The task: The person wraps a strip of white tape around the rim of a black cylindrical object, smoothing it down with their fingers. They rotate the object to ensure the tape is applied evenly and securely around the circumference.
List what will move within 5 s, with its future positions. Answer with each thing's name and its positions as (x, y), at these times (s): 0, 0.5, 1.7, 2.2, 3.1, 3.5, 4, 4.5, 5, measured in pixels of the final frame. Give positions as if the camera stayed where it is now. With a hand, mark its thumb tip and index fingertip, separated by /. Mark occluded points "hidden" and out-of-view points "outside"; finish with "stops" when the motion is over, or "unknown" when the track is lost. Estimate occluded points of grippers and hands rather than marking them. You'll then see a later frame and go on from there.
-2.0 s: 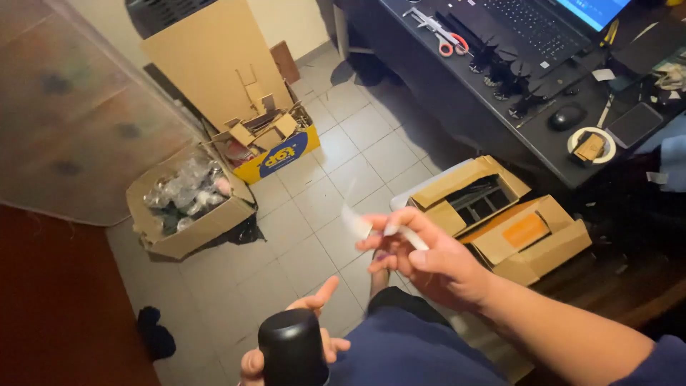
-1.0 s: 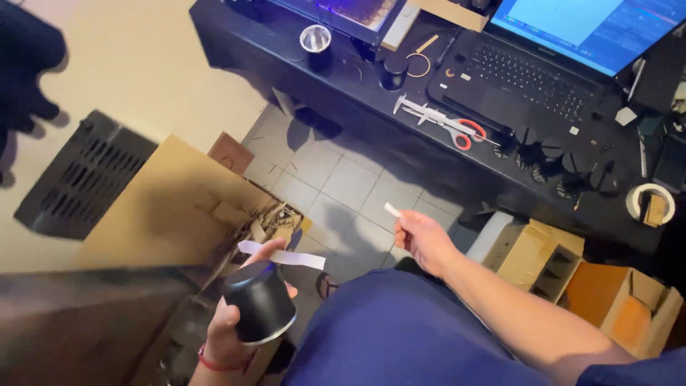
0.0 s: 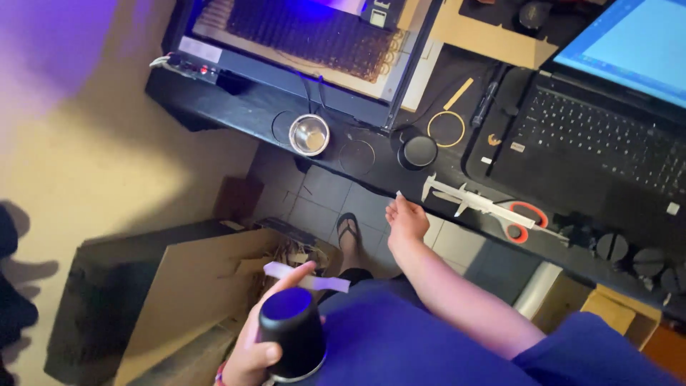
black cylindrical cup with steel rim: (292, 335) (246, 251) (245, 288) (270, 257) (279, 257) stops
wide strip of white tape: (307, 280) (276, 204) (380, 200) (308, 273) (298, 262) stops
left hand: (278, 348)/(311, 265) (221, 265)/(299, 204) (214, 307)/(311, 248) (262, 262)/(308, 198) (270, 266)/(321, 213) (274, 273)/(322, 217) (278, 279)/(322, 222) (275, 282)/(322, 225) (280, 289)/(324, 223)
right hand: (400, 194)/(400, 202) (404, 217)/(401, 225) (393, 191)/(381, 197) (318, 282)/(344, 199) (305, 269)/(330, 191) (304, 268)/(333, 189) (305, 269)/(334, 190) (305, 271)/(337, 190) (307, 272)/(341, 188)

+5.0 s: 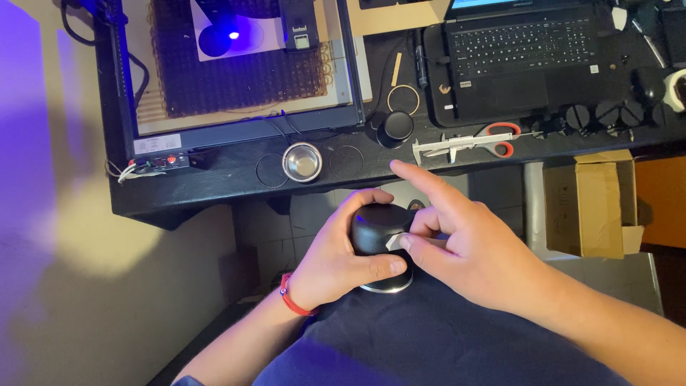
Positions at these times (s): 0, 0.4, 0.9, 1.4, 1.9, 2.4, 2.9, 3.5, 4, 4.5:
black cylindrical cup with steel rim: (382, 249) (382, 248) (384, 251) (385, 252) (385, 254) (387, 255) (387, 257) (388, 261) (390, 268) (397, 278)
wide strip of white tape: (397, 241) (397, 242) (397, 244) (398, 245) (391, 240) (391, 247) (390, 248) (399, 255) (399, 266) (402, 282)
left hand: (402, 267)/(392, 202) (403, 266)/(392, 201) (404, 269)/(394, 204) (407, 270)/(394, 206) (391, 247)/(398, 211) (383, 248)/(400, 206) (375, 249)/(402, 208) (366, 249)/(408, 214) (369, 267)/(408, 221) (372, 281)/(414, 230)
right hand: (409, 244)/(393, 163) (409, 246)/(396, 164) (406, 248)/(399, 163) (408, 249)/(400, 166) (407, 250)/(397, 171) (405, 251)/(409, 170) (414, 251)/(418, 183) (424, 263)/(421, 202) (432, 257)/(437, 170) (425, 265)/(423, 176)

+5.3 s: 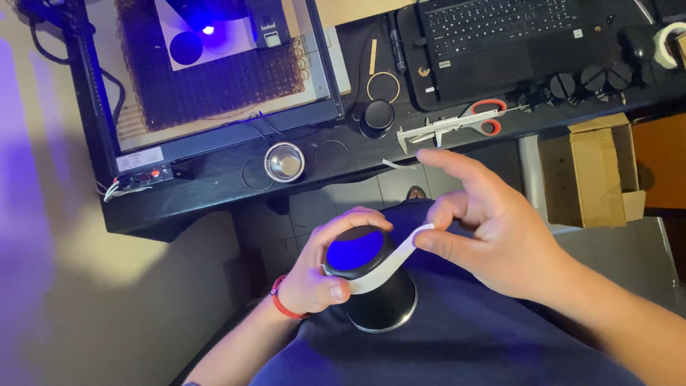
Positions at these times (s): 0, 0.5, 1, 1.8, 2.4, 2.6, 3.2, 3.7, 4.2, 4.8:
black cylindrical cup with steel rim: (372, 279) (381, 284) (377, 288) (372, 272) (367, 255) (366, 213) (318, 258) (298, 264) (307, 259) (318, 259)
wide strip of white tape: (384, 272) (391, 286) (388, 288) (371, 274) (354, 301) (354, 248) (285, 250) (262, 253) (278, 248) (296, 242)
narrow strip of white tape: (396, 165) (396, 165) (396, 165) (396, 165) (396, 165) (396, 165) (396, 165) (393, 165) (387, 166) (335, 255)
left hand: (342, 289)/(388, 230) (352, 296)/(404, 220) (347, 296)/(388, 213) (332, 254)/(372, 193) (315, 272)/(303, 186) (358, 269)/(320, 186) (306, 252)/(325, 224) (272, 255)/(278, 205) (279, 241)/(307, 206) (308, 269)/(301, 186)
right hand: (419, 241)/(423, 155) (411, 250)/(406, 170) (411, 254)/(405, 169) (404, 246)/(389, 183) (386, 301)/(352, 204) (369, 256)/(370, 179) (404, 196)/(402, 183) (398, 174)/(415, 177) (391, 179)/(391, 185) (372, 256)/(388, 285)

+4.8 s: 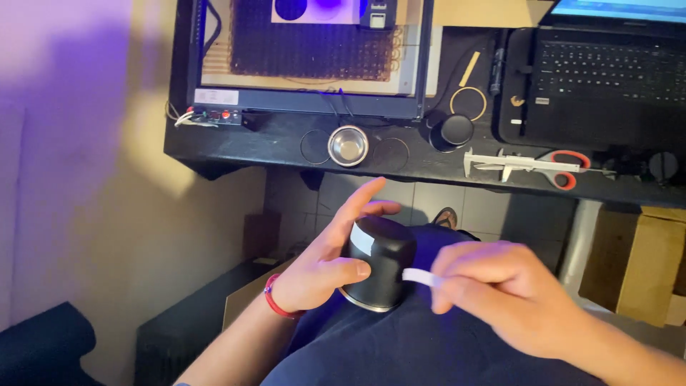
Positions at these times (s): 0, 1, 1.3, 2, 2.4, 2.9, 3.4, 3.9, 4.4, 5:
black cylindrical cup with steel rim: (377, 264) (390, 267) (390, 266) (393, 272) (394, 282) (389, 290) (395, 300) (414, 301) (426, 298) (431, 313)
wide strip of white tape: (361, 239) (378, 240) (378, 239) (373, 238) (369, 242) (429, 266) (437, 278) (452, 283) (449, 294) (447, 313)
narrow strip of white tape: (421, 277) (405, 266) (405, 265) (408, 265) (415, 273) (424, 285) (432, 300) (444, 302) (453, 305) (445, 324)
left hand: (367, 270)/(381, 186) (390, 264)/(402, 190) (390, 257)/(404, 192) (378, 253)/(407, 198) (372, 256)/(413, 205) (355, 254)/(408, 207) (362, 261)/(416, 213) (380, 264)/(439, 210) (391, 249)/(451, 216) (405, 264)/(461, 230)
right hand: (436, 283)/(441, 316) (420, 274)/(423, 304) (422, 275)/(422, 304) (423, 269)/(431, 300) (432, 275)/(446, 306) (450, 288)/(451, 312) (446, 293)/(438, 312) (456, 291)/(460, 298) (460, 302)/(466, 304) (448, 316)/(475, 307)

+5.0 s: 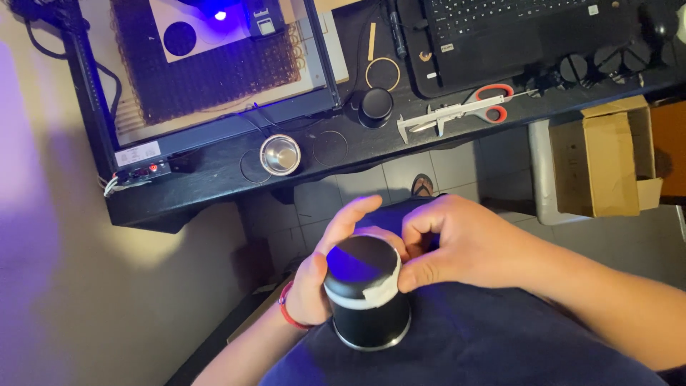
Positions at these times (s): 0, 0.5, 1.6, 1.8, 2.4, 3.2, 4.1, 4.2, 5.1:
black cylindrical cup with steel rim: (367, 293) (372, 293) (356, 243) (360, 235) (368, 250) (359, 250) (392, 215) (391, 217) (399, 251)
wide strip of white tape: (382, 287) (380, 294) (373, 220) (379, 209) (371, 224) (359, 246) (365, 221) (363, 225) (369, 221)
narrow strip of white tape: (358, 303) (362, 309) (359, 254) (363, 245) (356, 249) (345, 256) (388, 208) (389, 209) (378, 258)
thin wooden ring: (383, 74) (383, 74) hidden hidden (400, 230) (358, 206) (346, 201) (353, 199) (372, 255)
left hand: (319, 258)/(380, 202) (306, 267)/(378, 190) (365, 264)/(310, 192) (363, 260)/(315, 180) (355, 277)/(360, 188) (299, 242)/(330, 200) (335, 246)/(317, 205) (343, 247)/(312, 194) (375, 313)/(362, 205)
right hand: (395, 287)/(423, 268) (391, 241)/(407, 240) (409, 55)/(401, 48) (432, 39)/(420, 43) (370, 188)/(365, 205) (377, 243)/(344, 155) (404, 173)/(366, 177) (403, 175)/(369, 179) (395, 240)/(369, 219)

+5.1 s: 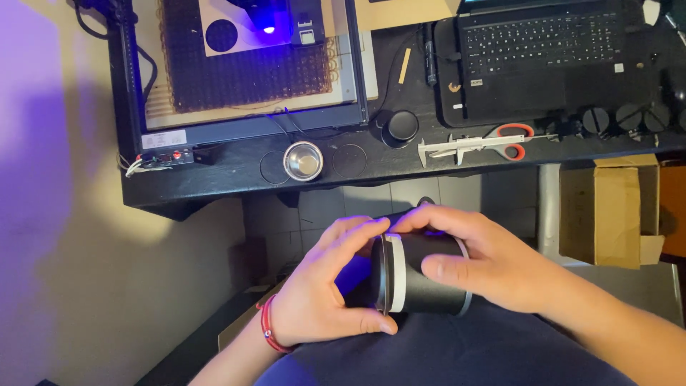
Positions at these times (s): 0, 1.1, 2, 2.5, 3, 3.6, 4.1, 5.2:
black cylindrical cup with steel rim: (420, 274) (427, 274) (430, 275) (427, 276) (431, 280) (441, 258) (438, 272) (448, 272)
wide strip of white tape: (393, 241) (400, 244) (397, 254) (395, 254) (398, 255) (422, 227) (416, 240) (416, 261)
narrow strip of white tape: (399, 279) (407, 286) (404, 287) (402, 287) (408, 288) (425, 262) (419, 276) (415, 285)
thin wooden ring: (385, 272) (391, 274) (394, 278) (396, 278) (402, 281) (416, 256) (412, 270) (410, 262)
left hand: (391, 332)/(387, 224) (397, 327)/(390, 233) (400, 329)/(395, 238) (397, 328)/(396, 240) (405, 331)/(405, 240) (412, 312)/(413, 209) (410, 321)/(417, 229) (420, 286)/(423, 232)
right hand: (420, 264)/(391, 238) (434, 275)/(390, 251) (429, 277)/(399, 253) (418, 283)/(401, 250) (426, 278)/(406, 249) (454, 277)/(424, 219) (445, 289)/(420, 237) (442, 311)/(424, 244)

